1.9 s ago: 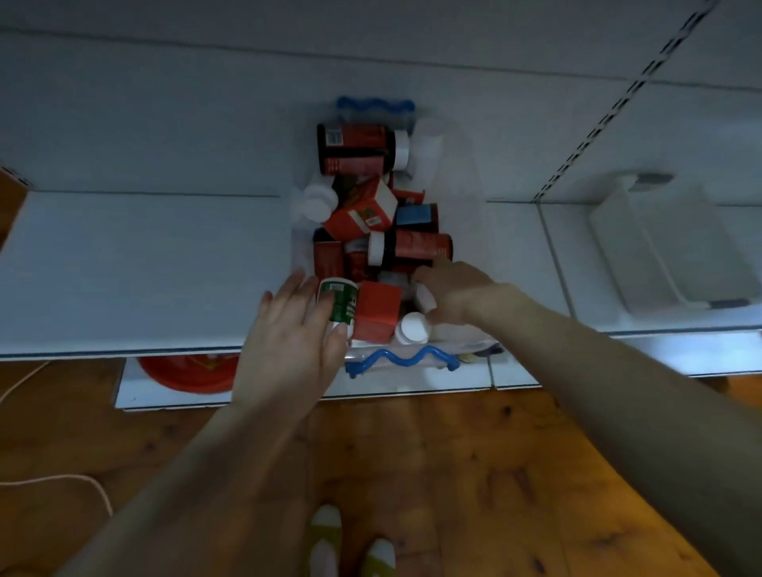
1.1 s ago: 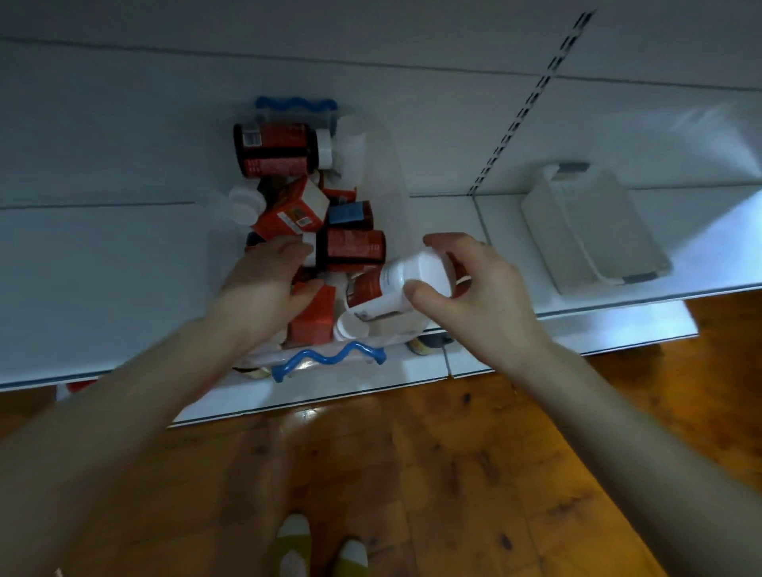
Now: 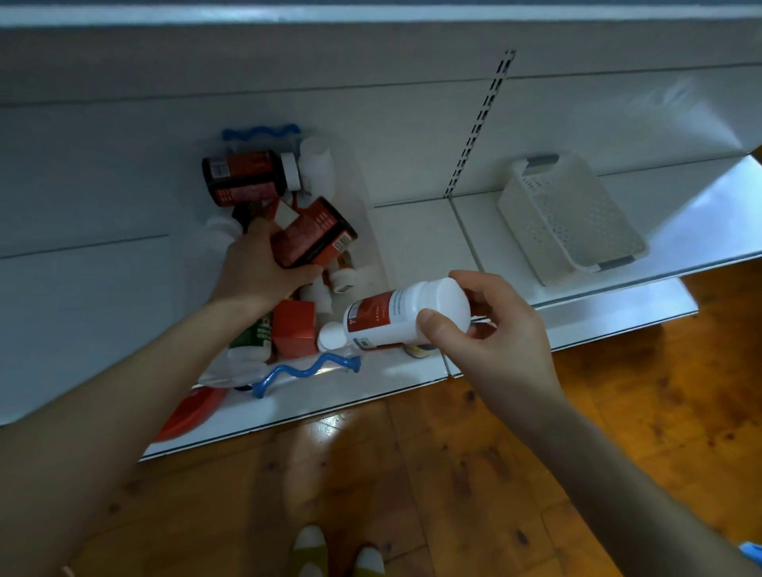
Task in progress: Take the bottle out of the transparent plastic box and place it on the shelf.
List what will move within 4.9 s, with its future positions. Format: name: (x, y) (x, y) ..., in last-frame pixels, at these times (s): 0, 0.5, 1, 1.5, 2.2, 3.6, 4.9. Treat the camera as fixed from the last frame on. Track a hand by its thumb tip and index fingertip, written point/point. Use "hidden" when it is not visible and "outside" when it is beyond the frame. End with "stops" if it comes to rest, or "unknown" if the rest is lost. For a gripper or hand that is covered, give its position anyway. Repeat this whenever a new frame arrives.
white bottle with red label: (407, 315) (521, 444) hidden hidden hidden outside outside
dark Fe bottle with red label: (312, 236) (282, 348) hidden hidden hidden outside outside
left hand: (324, 263)/(288, 229) (333, 404)/(261, 308) unknown
right hand: (422, 314)/(445, 274) (552, 411)/(556, 338) unknown

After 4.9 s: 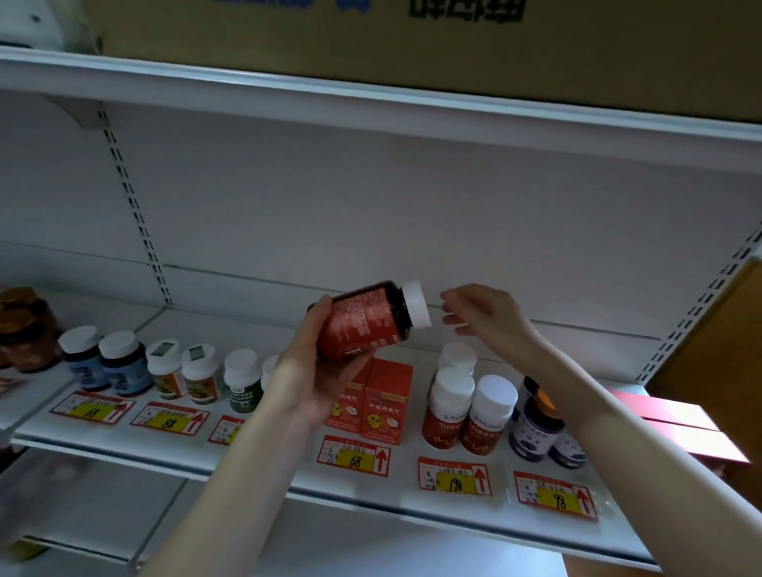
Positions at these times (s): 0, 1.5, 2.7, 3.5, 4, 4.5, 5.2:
dark Fe bottle with red label: (369, 319) outside outside outside outside stops
left hand: (336, 298)/(348, 310) outside outside outside outside outside outside
right hand: (444, 292)/(438, 295) outside outside outside outside outside outside

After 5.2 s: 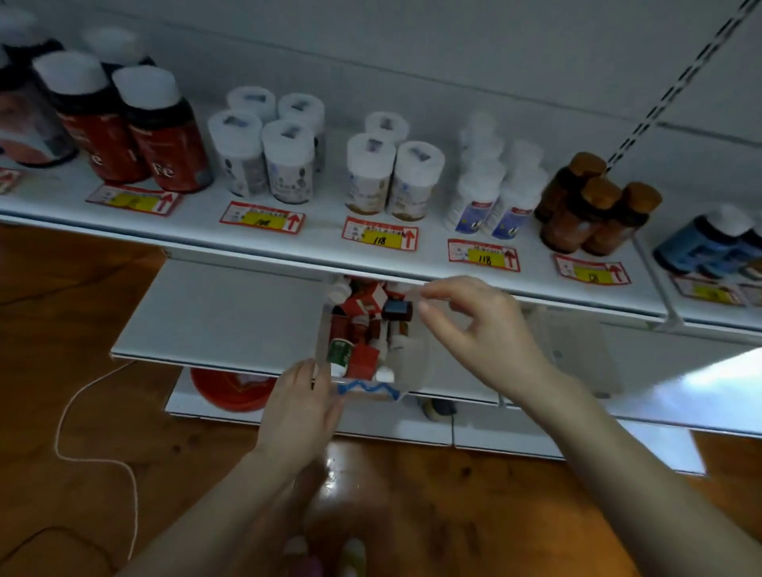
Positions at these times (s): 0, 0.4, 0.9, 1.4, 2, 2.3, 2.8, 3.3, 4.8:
red carton with yellow chick: (363, 362) (363, 362) (359, 364) (367, 351) (429, 336) (443, 336) (439, 337) (450, 365) outside
white bottle with green label: (385, 375) (385, 375) (385, 375) (385, 375) (385, 375) (385, 379) (384, 350) (370, 371) outside
left hand: (334, 420)/(321, 383) (339, 377)/(320, 352) (340, 360)/(322, 327) (343, 360)/(324, 329) (390, 371)/(393, 349) (387, 387)/(390, 370) (391, 351)/(387, 338) (366, 357)/(376, 342) outside
right hand: (416, 302)/(412, 293) (379, 347)/(386, 338) (346, 363)/(357, 342) (358, 352)/(366, 332) (425, 340)/(441, 317) (436, 340)/(454, 316) (433, 342)/(452, 318) (450, 378)/(475, 341) outside

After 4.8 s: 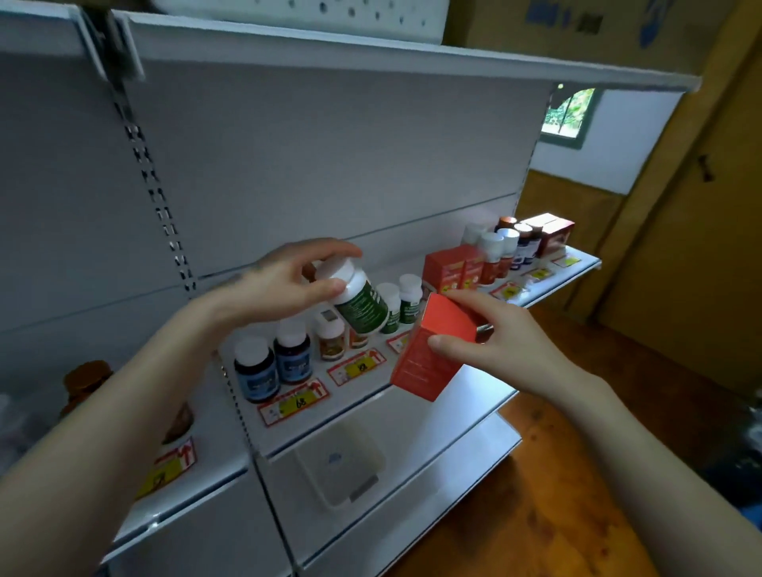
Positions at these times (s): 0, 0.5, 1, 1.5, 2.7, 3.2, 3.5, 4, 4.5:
red carton with yellow chick: (433, 347) (446, 307) (447, 308) (454, 314) (428, 255) (452, 247) (464, 232) (429, 206) (411, 243)
white bottle with green label: (355, 296) (369, 240) (369, 272) (374, 288) hidden hidden (378, 276) stops
left hand: (348, 278)/(368, 250) (368, 227)/(370, 219) (373, 262)/(378, 251) (384, 271)/(384, 267) (410, 235)/(431, 248) (460, 235)/(452, 240) (490, 234)/(472, 222) (483, 304)/(456, 295) (466, 324)/(440, 329)
right hand: (428, 335)/(434, 288) (442, 284)/(446, 249) (445, 283)/(442, 254) (451, 293)/(453, 264) (459, 194)/(439, 214) (472, 189)/(466, 208) (491, 191)/(484, 186) (458, 194)/(451, 179) (430, 235)/(415, 225)

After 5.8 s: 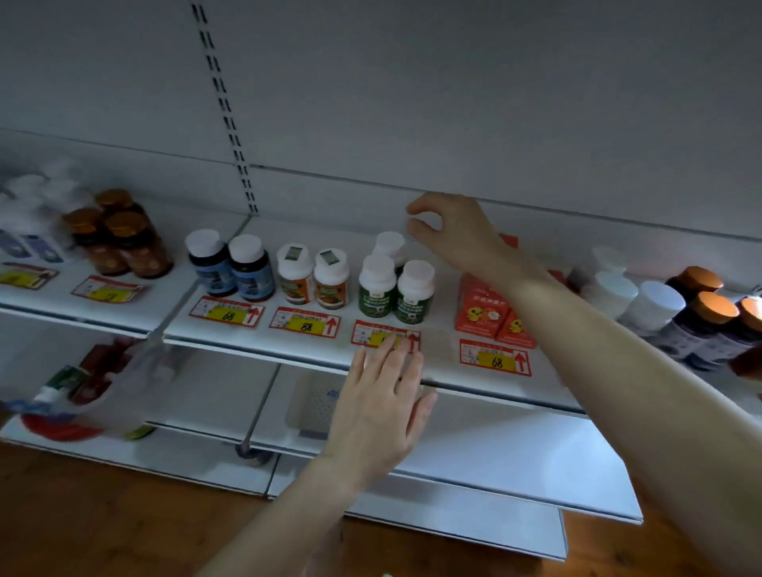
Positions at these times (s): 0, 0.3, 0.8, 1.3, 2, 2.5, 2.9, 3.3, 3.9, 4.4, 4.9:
dark Fe bottle with red label: hidden hidden hidden outside (96, 303) (133, 299) (102, 323) (110, 357) (104, 359) (24, 385) outside
red carton with yellow chick: hidden (134, 334) (134, 334) (134, 334) (134, 334) (134, 334) (134, 334) (144, 331) (157, 325) (65, 341) outside
left hand: (430, 382)/(411, 363) (217, 413)/(226, 396) outside outside (14, 371)/(10, 368) (24, 368)/(27, 363) (24, 368)/(23, 362) (108, 340)/(107, 318) (132, 337)/(128, 311) (20, 343)/(10, 321) outside
right hand: (408, 217)/(404, 205) (178, 243)/(180, 229) outside outside (87, 321)/(101, 308) (128, 312)/(137, 286) (88, 327)/(111, 309) (102, 346)/(132, 336) (96, 352)/(130, 342) (32, 379)/(61, 368) outside

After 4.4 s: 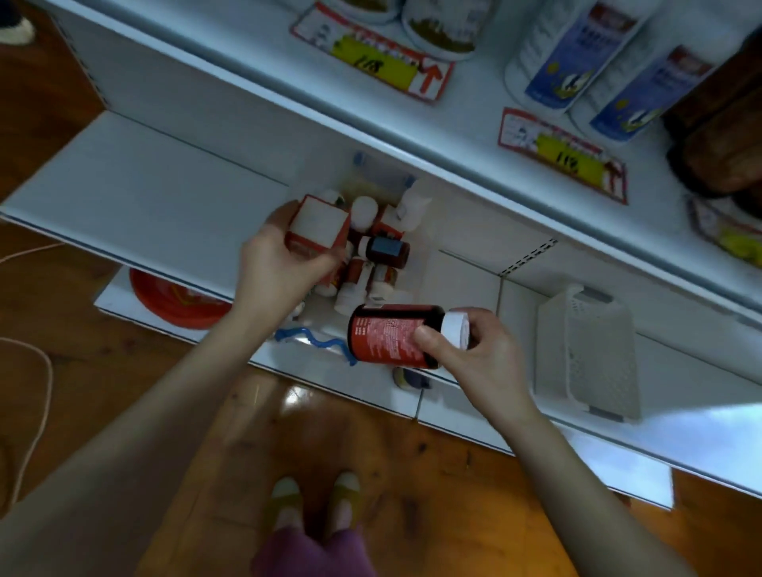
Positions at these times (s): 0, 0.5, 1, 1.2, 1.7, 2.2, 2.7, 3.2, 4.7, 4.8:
dark Fe bottle with red label: (406, 335) (689, 494) hidden hidden hidden hidden hidden outside hidden hidden
red carton with yellow chick: (317, 234) (356, 273) hidden hidden hidden hidden hidden hidden hidden hidden
left hand: (342, 247)/(305, 199) (504, 335)/(366, 141) unknown

